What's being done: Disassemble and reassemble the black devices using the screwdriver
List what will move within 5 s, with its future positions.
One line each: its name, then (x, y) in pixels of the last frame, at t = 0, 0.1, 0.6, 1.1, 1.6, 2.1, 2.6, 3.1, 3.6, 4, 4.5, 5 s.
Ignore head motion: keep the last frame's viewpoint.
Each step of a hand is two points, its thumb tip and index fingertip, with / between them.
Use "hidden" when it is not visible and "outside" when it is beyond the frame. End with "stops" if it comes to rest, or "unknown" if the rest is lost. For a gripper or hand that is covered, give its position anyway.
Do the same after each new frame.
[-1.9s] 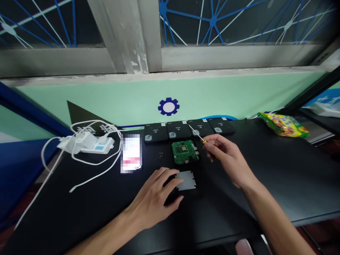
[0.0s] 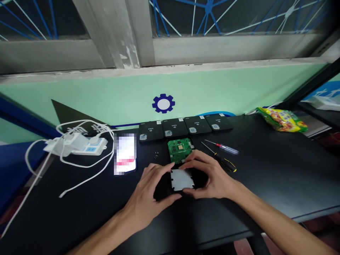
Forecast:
notched grey metal plate: (182, 180) (182, 182) (178, 176) (178, 175) (178, 175) (177, 180) (183, 176) (181, 175) stops
left hand: (176, 191)/(175, 166) (177, 191)/(176, 167) (177, 189)/(173, 168) (176, 189)/(173, 166) (176, 188)/(172, 167) (179, 196)/(177, 170) (174, 180)/(173, 162) (178, 189)/(172, 162) stops
right hand: (184, 191)/(180, 170) (184, 193)/(180, 171) (184, 189)/(178, 165) (183, 187)/(180, 167) (184, 187)/(180, 166) (180, 191)/(177, 169) (183, 195)/(180, 167) (181, 190)/(178, 165) stops

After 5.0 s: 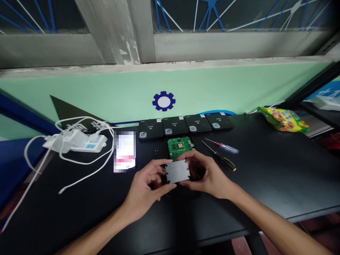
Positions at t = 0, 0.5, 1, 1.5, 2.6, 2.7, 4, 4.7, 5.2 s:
notched grey metal plate: (177, 171) (181, 174) (189, 163) (188, 166) (182, 180) stops
left hand: (176, 184)/(171, 163) (176, 188)/(172, 167) (177, 193)/(170, 169) (173, 196)/(170, 170) (175, 195)/(171, 172) (175, 195)/(171, 172) (176, 196)/(171, 171) (172, 181)/(168, 168) (154, 157)/(157, 153)
right hand: (181, 186)/(178, 161) (182, 192)/(178, 164) (189, 176)/(183, 150) (187, 179)/(183, 153) (182, 188)/(175, 175) (182, 188)/(175, 176) (182, 188)/(180, 180) (225, 160)/(224, 152) (223, 164)/(223, 154)

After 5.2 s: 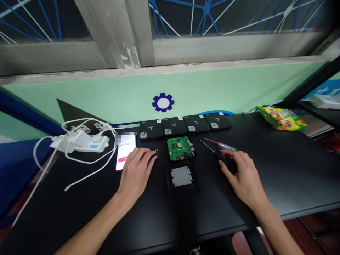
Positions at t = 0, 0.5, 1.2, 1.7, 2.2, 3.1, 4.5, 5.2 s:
left hand: (154, 156)/(157, 152) (154, 156)/(158, 156) (150, 155)/(156, 155) (151, 155)/(158, 155) (153, 155)/(158, 154) (155, 155)/(160, 153) (153, 157)/(159, 156) (164, 163)/(164, 165)
right hand: (221, 162)/(221, 153) (222, 162)/(221, 153) (222, 162)/(221, 154) (222, 162)/(222, 154) (223, 161)/(222, 153) (223, 162)/(222, 153) (223, 162)/(223, 154) (229, 164)/(227, 156)

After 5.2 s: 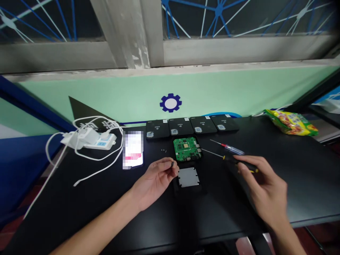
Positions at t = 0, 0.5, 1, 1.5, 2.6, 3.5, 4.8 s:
black and yellow screwdriver: (229, 159) (223, 172) (225, 172) (224, 172) (224, 172) (222, 174) (226, 182)
tiny dark screw: (173, 164) (177, 173) (178, 172) (179, 172) (176, 169) (180, 171) (181, 178)
left hand: (173, 162)/(173, 164) (177, 172)/(178, 171) (178, 172)/(179, 172) (179, 172)/(178, 172) (175, 169)/(176, 166) (181, 173)/(183, 176) (185, 183)/(180, 179)
right hand: (237, 166)/(235, 158) (245, 172)/(236, 165) (243, 172)/(236, 165) (241, 171)/(234, 164) (248, 176)/(238, 168) (243, 178)/(233, 170) (240, 186)/(231, 178)

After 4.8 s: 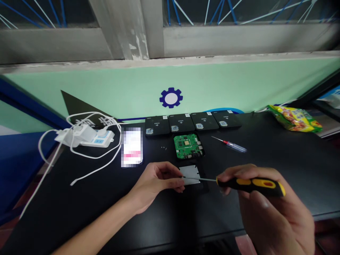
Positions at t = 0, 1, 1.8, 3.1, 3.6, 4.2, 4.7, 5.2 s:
black and yellow screwdriver: (233, 183) (238, 182) (217, 144) (208, 149) (210, 150) (214, 150) (212, 152) (215, 150)
tiny dark screw: (183, 177) (185, 180) (198, 163) (196, 160) hidden hidden hidden hidden
left hand: (188, 183)/(182, 178) (174, 160)/(182, 173) (160, 171)/(163, 161) (170, 162)/(175, 163) (178, 168)/(181, 168) (181, 176)/(181, 169) (182, 176)/(182, 171) (180, 174)/(180, 168)
right hand: (249, 188)/(240, 179) (267, 187)/(251, 176) (226, 128)/(215, 133) (210, 151)/(201, 156) (218, 145)/(206, 157) (220, 147)/(213, 152) (218, 151)/(214, 153) (224, 139)/(214, 160)

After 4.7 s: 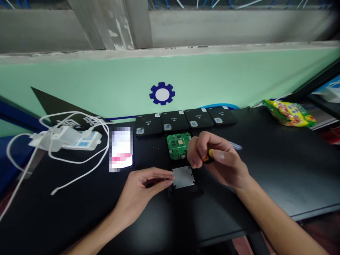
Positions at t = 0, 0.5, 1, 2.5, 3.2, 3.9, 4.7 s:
black and yellow screwdriver: (205, 157) (208, 155) (205, 154) (206, 158) (205, 158) (201, 158) (196, 152)
right hand: (211, 156)/(207, 158) (218, 142)/(207, 166) (212, 153)/(207, 148) (208, 164)/(209, 153) (208, 164)/(208, 155) (209, 162)/(204, 155) (206, 144)/(196, 142)

